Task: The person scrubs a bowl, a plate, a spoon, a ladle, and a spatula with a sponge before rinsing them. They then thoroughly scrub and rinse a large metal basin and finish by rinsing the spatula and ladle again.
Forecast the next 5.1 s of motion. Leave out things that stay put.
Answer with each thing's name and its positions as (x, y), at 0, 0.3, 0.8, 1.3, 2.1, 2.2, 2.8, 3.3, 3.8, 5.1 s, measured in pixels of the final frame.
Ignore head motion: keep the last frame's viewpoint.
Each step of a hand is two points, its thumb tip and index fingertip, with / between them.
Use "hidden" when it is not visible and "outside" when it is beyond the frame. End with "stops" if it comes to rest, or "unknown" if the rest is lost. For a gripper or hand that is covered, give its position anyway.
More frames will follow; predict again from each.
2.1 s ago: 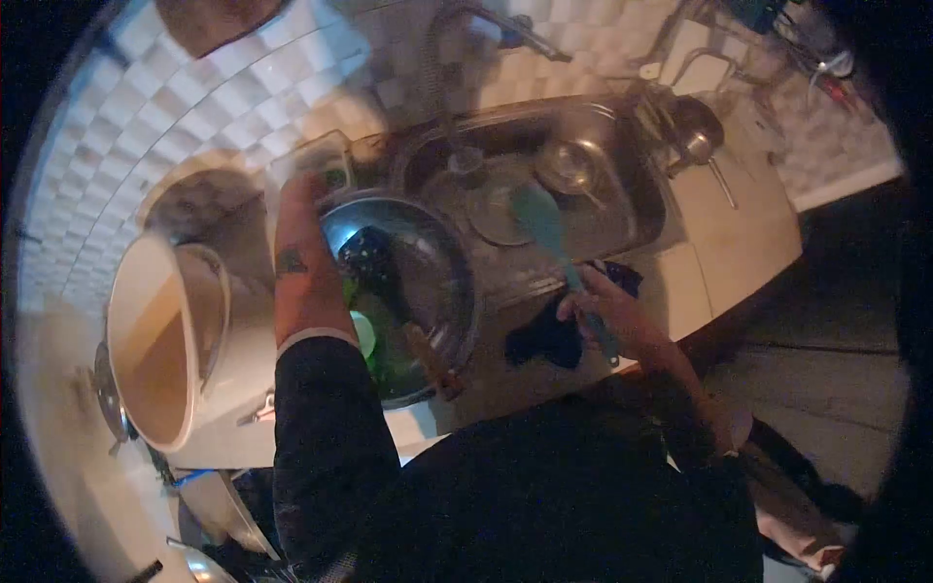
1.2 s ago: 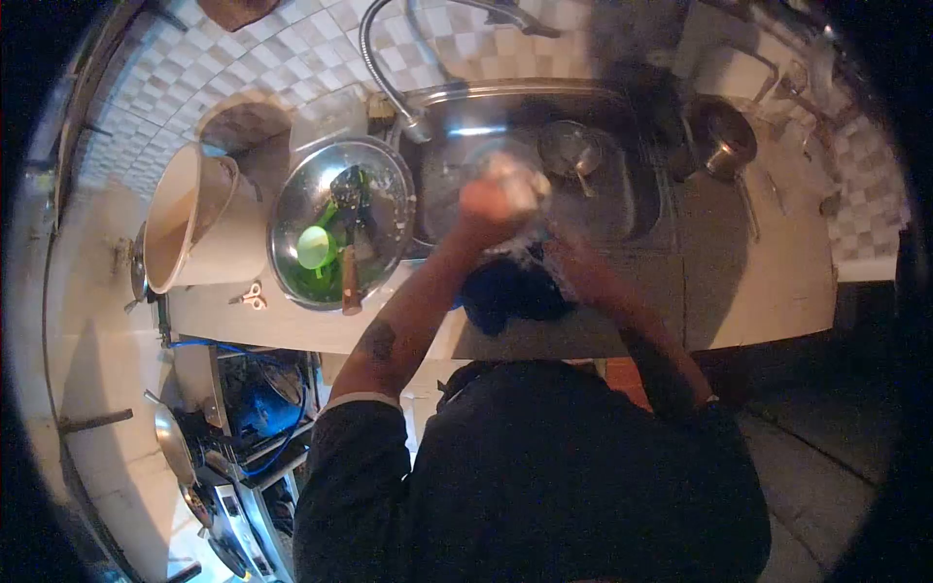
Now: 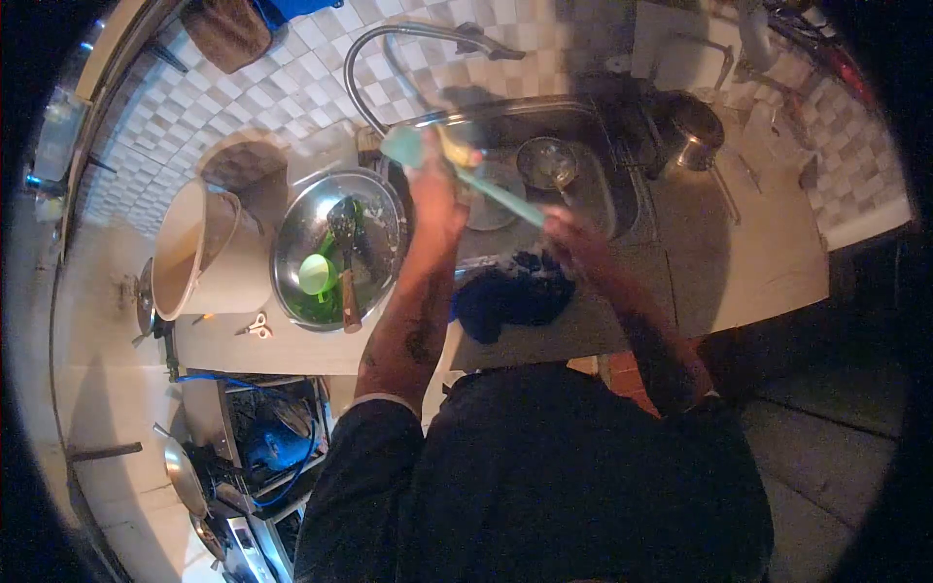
teal silicone spatula: (474, 181) (509, 146) (493, 214) (515, 158) (529, 201) (529, 201) (529, 201) hidden hidden hidden
yellow sponge: (456, 147) (536, 176) (486, 233) (439, 242) (326, 154) (332, 154) (362, 163) (492, 167) (519, 189) (483, 179)
black slotted spatula with wooden handle: (345, 259) (345, 259) (345, 259) (345, 259) (347, 246) (375, 224) (464, 230) (539, 230) (546, 230) (504, 227)
left hand: (442, 138)/(462, 145) (538, 170)/(530, 166) (507, 237)/(491, 220) (445, 244)/(430, 226) (330, 164)/(318, 158) (332, 165)/(321, 159) (351, 169)/(343, 145) (492, 171)/(494, 163) (517, 186)/(519, 180) (498, 169)/(491, 164)
right hand: (549, 221)/(535, 214) (559, 199)/(548, 190) (478, 111)/(469, 121) (507, 182)/(502, 168) (355, 271)/(364, 241) (379, 258)/(389, 233) (466, 260)/(467, 228) (545, 256)/(537, 220) (553, 261)/(547, 220) (509, 252)/(497, 229)

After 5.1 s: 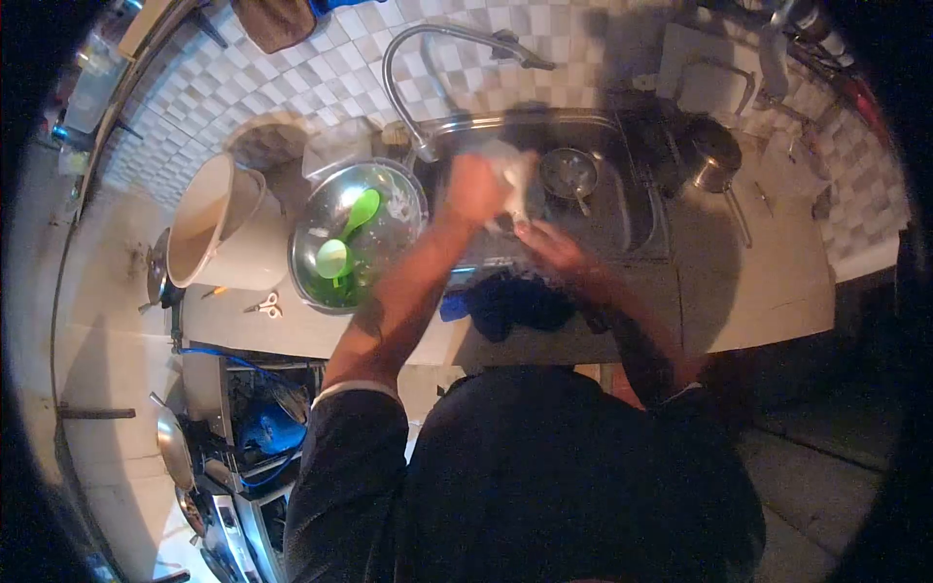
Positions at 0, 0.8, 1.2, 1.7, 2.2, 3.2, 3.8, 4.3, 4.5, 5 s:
yellow sponge: (509, 178) (503, 193) (533, 200) (510, 167) (479, 155) (481, 159) (427, 141) (418, 133) (502, 180) (521, 208)
black slotted spatula with wooden handle: (525, 226) (531, 219) (530, 219) (533, 225) (524, 232) (539, 208) (516, 209) (518, 201) (523, 217) (522, 225)
left hand: (524, 170)/(518, 165) (509, 180)/(492, 165) (534, 199)/(529, 181) (529, 167)/(520, 164) (499, 145)/(494, 153) (502, 152)/(489, 167) (448, 123)/(453, 131) (454, 132)/(438, 121) (503, 189)/(494, 150) (507, 200)/(520, 175)
right hand: (529, 249)/(518, 227) (536, 214)/(518, 207) (538, 208)/(522, 206) (529, 228)/(523, 215) (526, 243)/(522, 225) (544, 206)/(534, 201) (525, 204)/(510, 208) (521, 203)/(518, 215) (516, 210)/(509, 206) (518, 215)/(521, 209)

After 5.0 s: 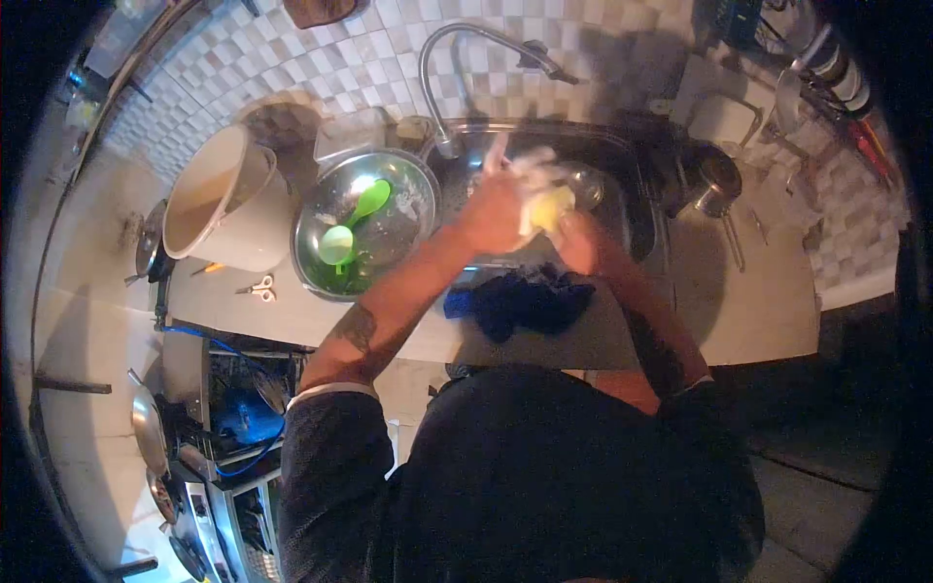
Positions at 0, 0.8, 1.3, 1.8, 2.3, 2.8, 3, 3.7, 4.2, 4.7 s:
yellow sponge: (547, 210) (477, 161) (512, 181) (557, 211) (501, 215) (295, 234) (322, 221) (367, 142) (356, 121) (553, 179)
black slotted spatula with wooden handle: (548, 226) (539, 209) (547, 190) (595, 175) (538, 170) (524, 197) (513, 195) (468, 186) stops
small green plastic cup: (338, 245) (338, 245) (338, 245) (338, 245) (338, 245) (338, 245) (337, 244) (456, 196) (512, 229) (526, 220)
left hand: (534, 200)/(549, 179) (511, 160)/(517, 158) (551, 188)/(539, 181) (567, 225)/(563, 190) (537, 229)/(527, 219) (314, 217)/(316, 224) (337, 230)/(326, 219) (354, 136)/(354, 129) (354, 118)/(361, 105) (541, 204)/(548, 178)
right hand: (544, 216)/(544, 211) (545, 215)/(537, 204) (568, 162)/(557, 160) (583, 166)/(599, 148) (528, 167)/(525, 170) (540, 198)/(541, 180) (411, 205)/(412, 193) (455, 208)/(462, 191) (520, 241)/(518, 224) (523, 234)/(528, 210)

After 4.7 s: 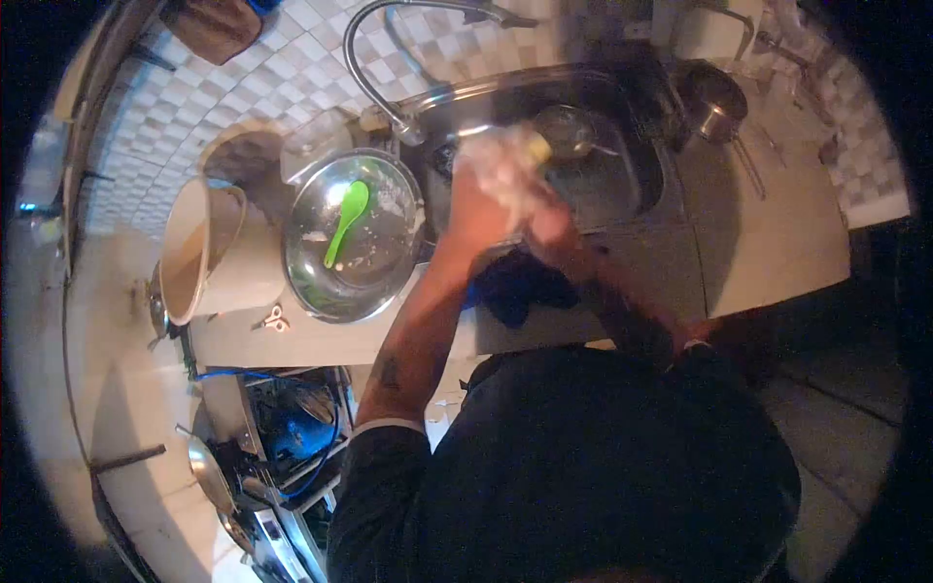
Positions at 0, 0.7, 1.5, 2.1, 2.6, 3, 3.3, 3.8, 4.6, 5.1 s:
yellow sponge: (528, 149) (493, 146) (456, 145) (495, 177) (499, 166) (512, 177) (483, 172) (323, 243) (319, 161) (319, 128)
small green plastic cup: (511, 203) (517, 181) (525, 153) (524, 167) (539, 158) (532, 170) (514, 168) (525, 179) (528, 206) (528, 206)
green plastic rice spoon: (348, 214) (348, 214) (348, 214) (348, 214) (348, 214) (348, 214) (348, 214) (348, 214) (341, 235) (411, 180)
left hand: (520, 181)/(521, 149) (490, 154)/(533, 150) (440, 163)/(450, 157) (518, 174)/(530, 160) (485, 171)/(498, 161) (513, 191)/(522, 180) (512, 169)/(519, 155) (314, 252)/(321, 232) (314, 152)/(308, 150) (318, 133)/(313, 131)
right hand: (511, 214)/(510, 185) (539, 217)/(524, 205) (533, 174)/(530, 125) (525, 156)/(512, 136) (560, 158)/(537, 126) (530, 133)/(505, 156) (514, 152)/(502, 138) (519, 180)/(526, 161) (364, 240)/(361, 226) (423, 220)/(420, 204)

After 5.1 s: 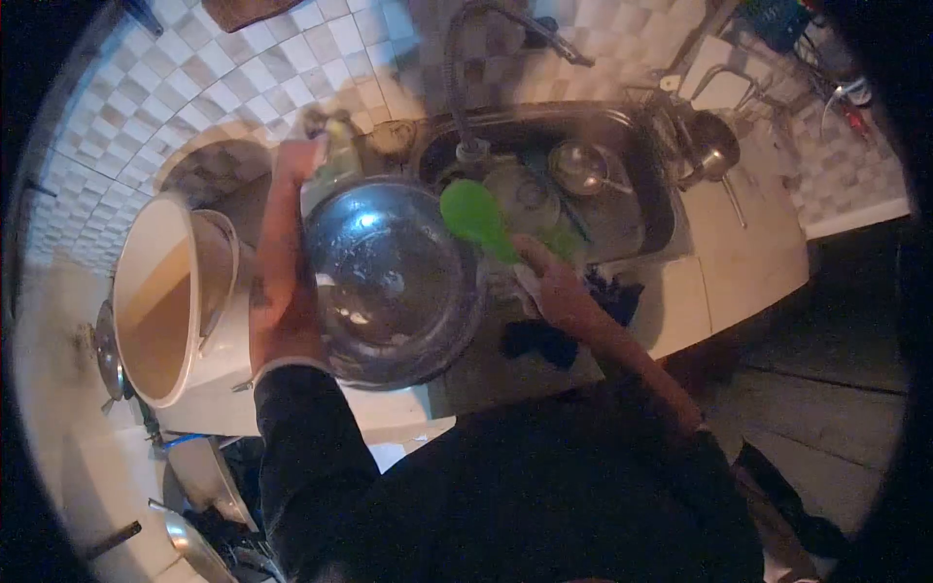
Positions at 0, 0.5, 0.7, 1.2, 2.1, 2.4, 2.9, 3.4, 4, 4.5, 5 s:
yellow sponge: (332, 141) (530, 226) (521, 207) (692, 204) (621, 260) (425, 320) (279, 206) (335, 169) (337, 180) stops
green plastic rice spoon: (478, 219) (470, 188) (515, 201) (555, 192) (572, 158) (580, 165) stops
large metal basin: (388, 283) (388, 283) (388, 283) (388, 283) (388, 283) (388, 283) (437, 291) (525, 269) (597, 244) (608, 255) (554, 263)
dark steel wool scrubber: hidden hidden hidden hidden hidden hidden hidden hidden hidden (669, 137) (530, 218)
left hand: (333, 148)/(321, 144) (520, 219)/(514, 202) (502, 191)/(506, 176) (641, 188)/(626, 167) (601, 266)/(611, 247) (394, 325)/(373, 295) (276, 189)/(266, 196) (301, 152)/(289, 147) (687, 92)/(675, 75) (674, 128)/(659, 118) (511, 222)/(517, 196)
right hand: (518, 269)/(506, 250) (535, 253)/(516, 251) (589, 261)/(569, 249) (628, 258)/(616, 274) (606, 196)/(597, 188) (561, 206)/(568, 188) (542, 298)/(526, 287) (601, 314)/(596, 315) (652, 300)/(640, 288) (654, 301)/(639, 299) (623, 298)/(615, 307)

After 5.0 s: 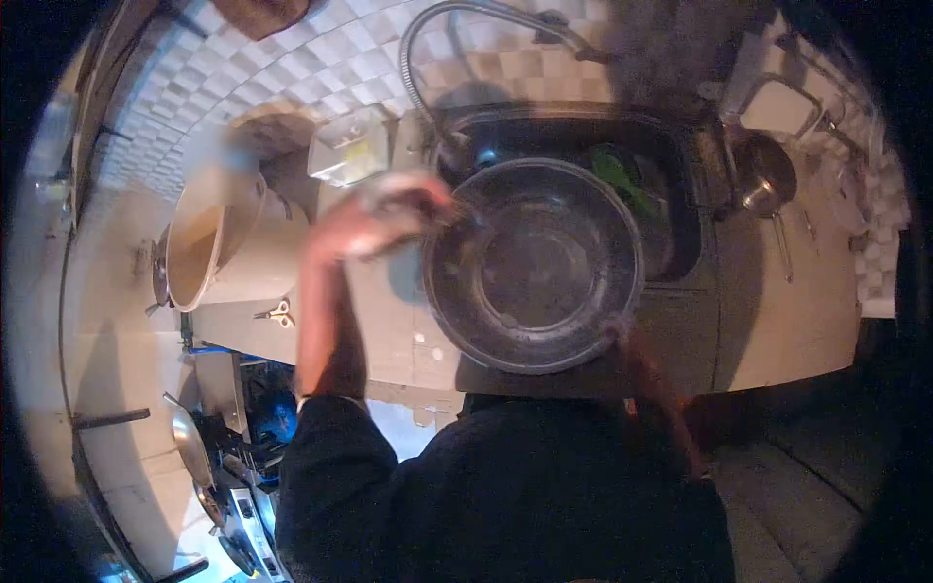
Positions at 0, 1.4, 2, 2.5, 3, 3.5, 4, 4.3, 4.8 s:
large metal basin: (532, 267) (468, 273) (467, 280) (466, 281) (449, 291) (444, 297) (435, 305) (429, 316) (433, 315)
dark steel wool scrubber: (445, 216) (430, 258) (436, 225) (525, 257) (505, 264) (429, 348) (496, 265) (482, 294) (398, 345)
left hand: (418, 217)/(438, 193) (421, 257)/(423, 238) (450, 259)/(448, 243) (494, 265)/(501, 251) (490, 276)/(496, 263) (439, 352)/(446, 347) (482, 250)/(480, 235) (455, 261)/(455, 246) (407, 341)/(410, 332)
right hand: (605, 322)/(598, 329) (545, 317)/(547, 304) (538, 314)/(546, 287) (539, 312)/(542, 299) (527, 313)/(529, 300) (524, 317)/(525, 312) (511, 329)/(518, 297) (507, 334)/(514, 304) (514, 327)/(521, 299)

